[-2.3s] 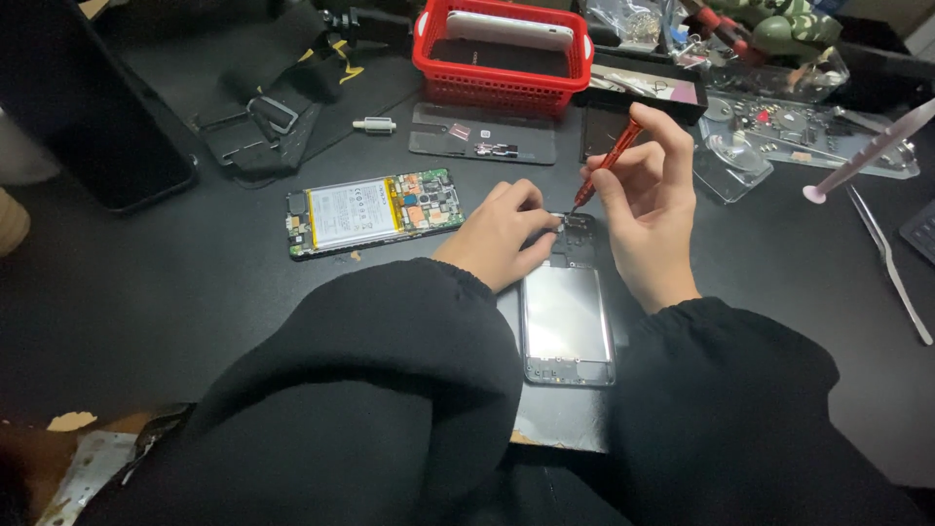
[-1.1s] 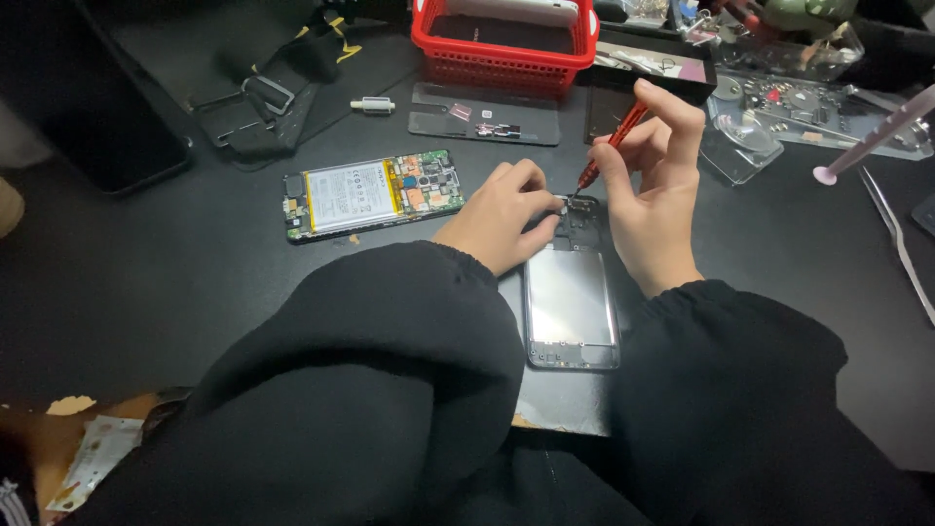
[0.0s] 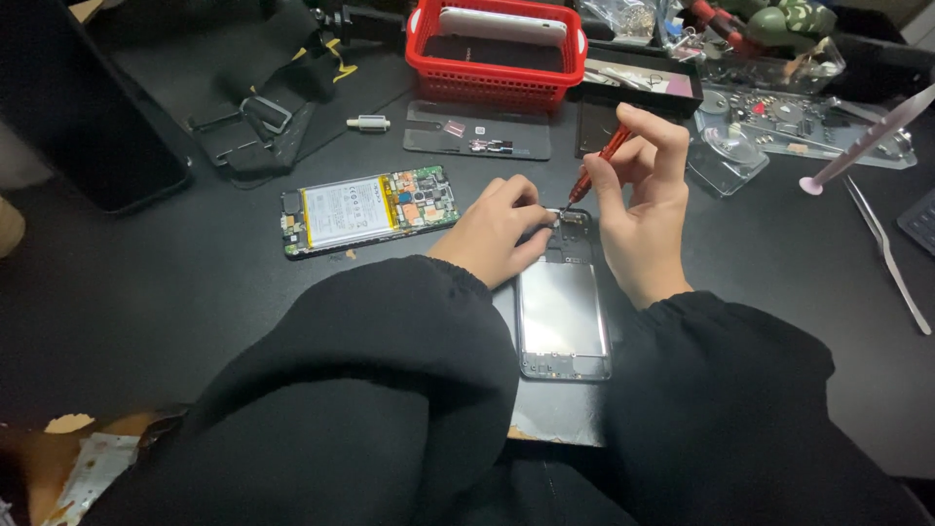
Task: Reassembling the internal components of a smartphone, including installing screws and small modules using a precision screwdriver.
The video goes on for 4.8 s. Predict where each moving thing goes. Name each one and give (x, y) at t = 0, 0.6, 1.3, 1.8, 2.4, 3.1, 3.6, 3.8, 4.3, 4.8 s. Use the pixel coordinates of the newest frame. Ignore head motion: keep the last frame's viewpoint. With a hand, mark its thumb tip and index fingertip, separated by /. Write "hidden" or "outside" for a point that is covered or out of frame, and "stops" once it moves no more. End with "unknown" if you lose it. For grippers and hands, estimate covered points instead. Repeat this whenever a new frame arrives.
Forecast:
red precision screwdriver: (602, 159) (600, 160) (597, 159) (605, 165) (703, 152) (646, 138) (677, 146) (686, 159) (665, 179) (655, 179)
black phone frame with silver plate: (561, 297) (562, 296) (562, 294) (561, 298) (568, 293) (560, 293) (569, 294) (544, 266) (505, 237) (505, 239)
left hand: (545, 231)/(546, 224) (548, 233)/(552, 220) (548, 232)/(550, 220) (545, 232)/(546, 224) (545, 233)/(546, 219) (545, 230)/(551, 220) (637, 310)/(633, 251) (582, 332)/(602, 291) (533, 281)/(557, 258) (533, 285)/(557, 266)
right hand: (593, 156)/(626, 110) (599, 161)/(622, 115) (586, 156)/(617, 111) (589, 162)/(630, 115) (719, 143)/(723, 136) (666, 132)/(650, 129) (722, 145)/(699, 139) (729, 153)/(710, 155) (698, 153)/(697, 155) (681, 154)/(687, 152)

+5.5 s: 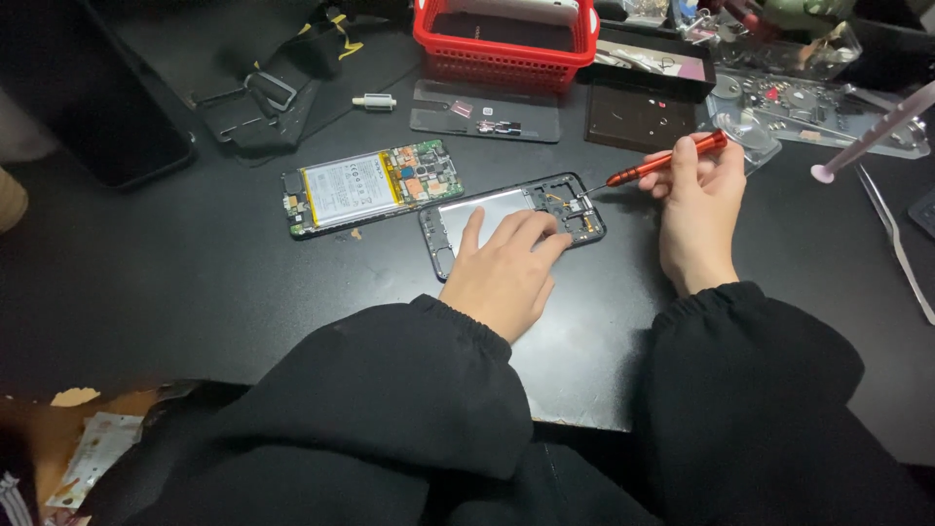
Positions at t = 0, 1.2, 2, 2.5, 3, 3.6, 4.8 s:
red precision screwdriver: (659, 164) (659, 160) (653, 157) (657, 155) (659, 156) (658, 157) (635, 133)
left hand: (537, 270)/(562, 247) (539, 271)/(562, 249) (558, 240)/(565, 207) (568, 220)/(575, 196) stops
right hand: (689, 138)/(694, 133) (680, 134)/(699, 127) (662, 129)/(693, 136) (664, 127)/(694, 135) (678, 129)/(701, 136) (672, 128)/(696, 135) (638, 128)/(674, 84)

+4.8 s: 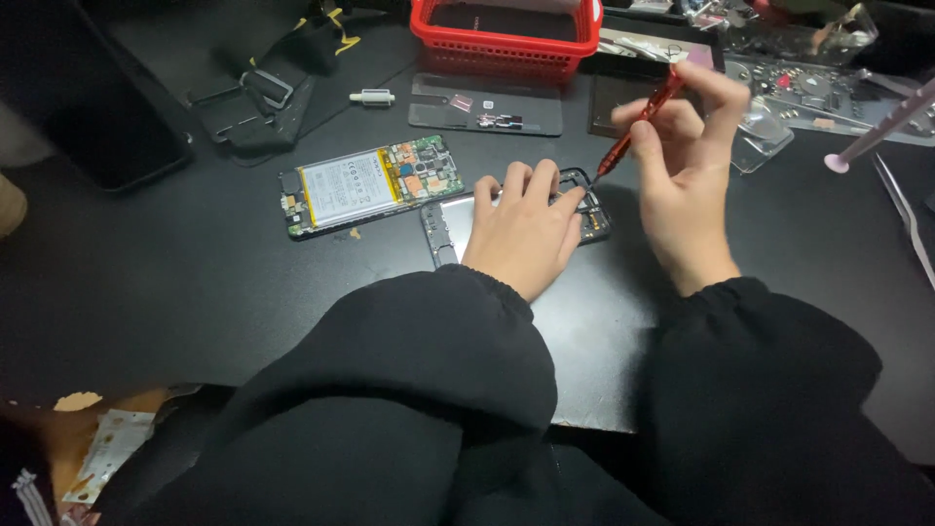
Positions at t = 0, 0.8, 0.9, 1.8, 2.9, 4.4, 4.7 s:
right hand: (640, 121)/(677, 76) (629, 113)/(661, 71) (633, 117)/(664, 74) (626, 119)/(649, 75) (626, 115)/(655, 81) (610, 124)/(654, 83) (610, 126)/(644, 87)

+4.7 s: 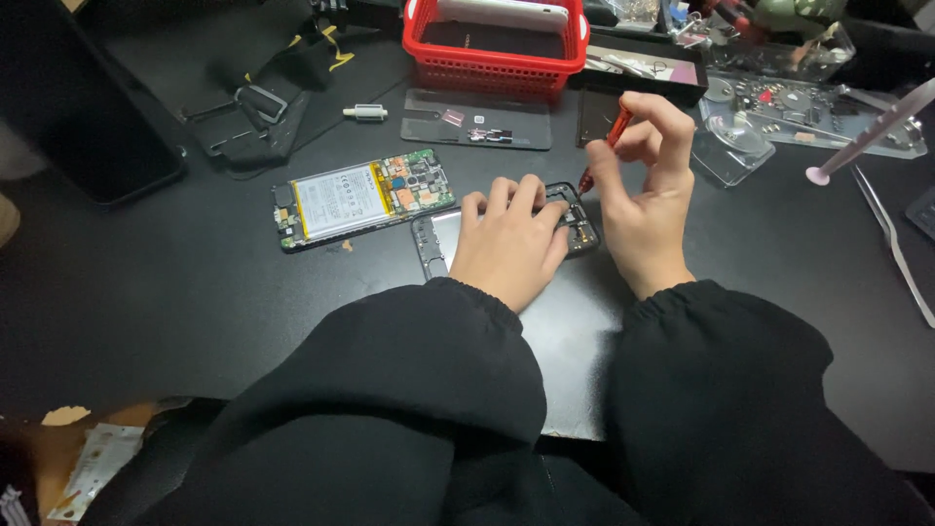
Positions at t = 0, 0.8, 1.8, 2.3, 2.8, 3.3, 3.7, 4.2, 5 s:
red precision screwdriver: (606, 148) (609, 149) (615, 140) (614, 147) (634, 155) (635, 158) (666, 179) (678, 186) (679, 240)
black phone frame with silver plate: (504, 232) (504, 232) (504, 232) (503, 232) (503, 233) (502, 233) (502, 233) (503, 233) (481, 246)
left hand: (563, 230)/(558, 211) (564, 229)/(558, 212) (564, 230)/(558, 209) (563, 227)/(555, 211) (564, 228)/(552, 207) (563, 228)/(551, 208) (562, 230)/(553, 207) (561, 232)/(551, 212) (542, 233)/(530, 218)
right hand: (596, 142)/(627, 105) (591, 145)/(634, 102) (604, 138)/(641, 92) (605, 135)/(642, 95) (657, 138)/(684, 103) (642, 139)/(688, 109) (682, 149)/(715, 122) (667, 177)/(687, 149) (504, 147)/(508, 121)

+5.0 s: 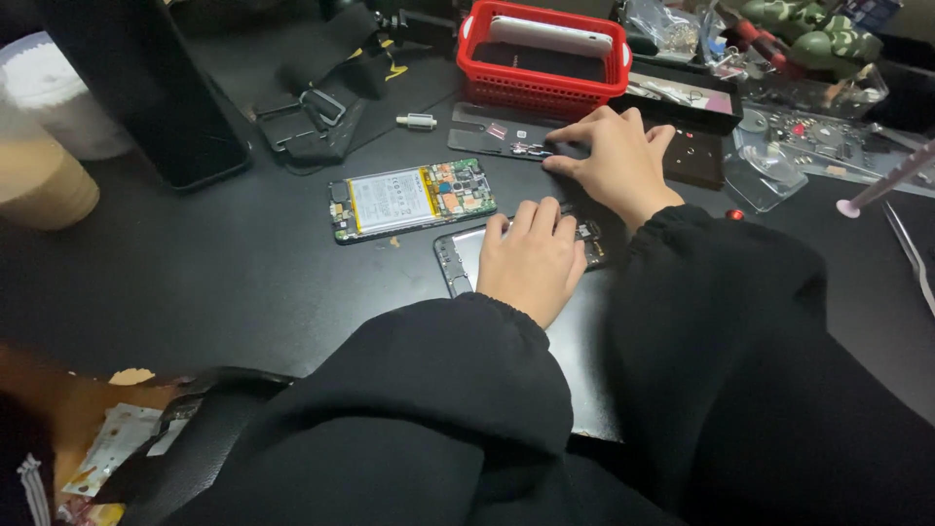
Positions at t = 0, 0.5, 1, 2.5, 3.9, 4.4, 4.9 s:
small black and silver phone module: (535, 150) (536, 153) (629, 148) (607, 220) (612, 204) (602, 207) (594, 206)
left hand: (579, 244)/(568, 230) (582, 245)/(569, 229) (590, 249)/(567, 231) (614, 271)/(568, 211) (619, 254)/(571, 225) (611, 248)/(569, 216) (610, 248)/(566, 214)
right hand: (547, 162)/(552, 138) (549, 163)/(558, 157) (631, 161)/(643, 146) (613, 209)/(613, 206) (628, 193)/(625, 185) (612, 199)/(609, 192) (613, 205)/(596, 196)

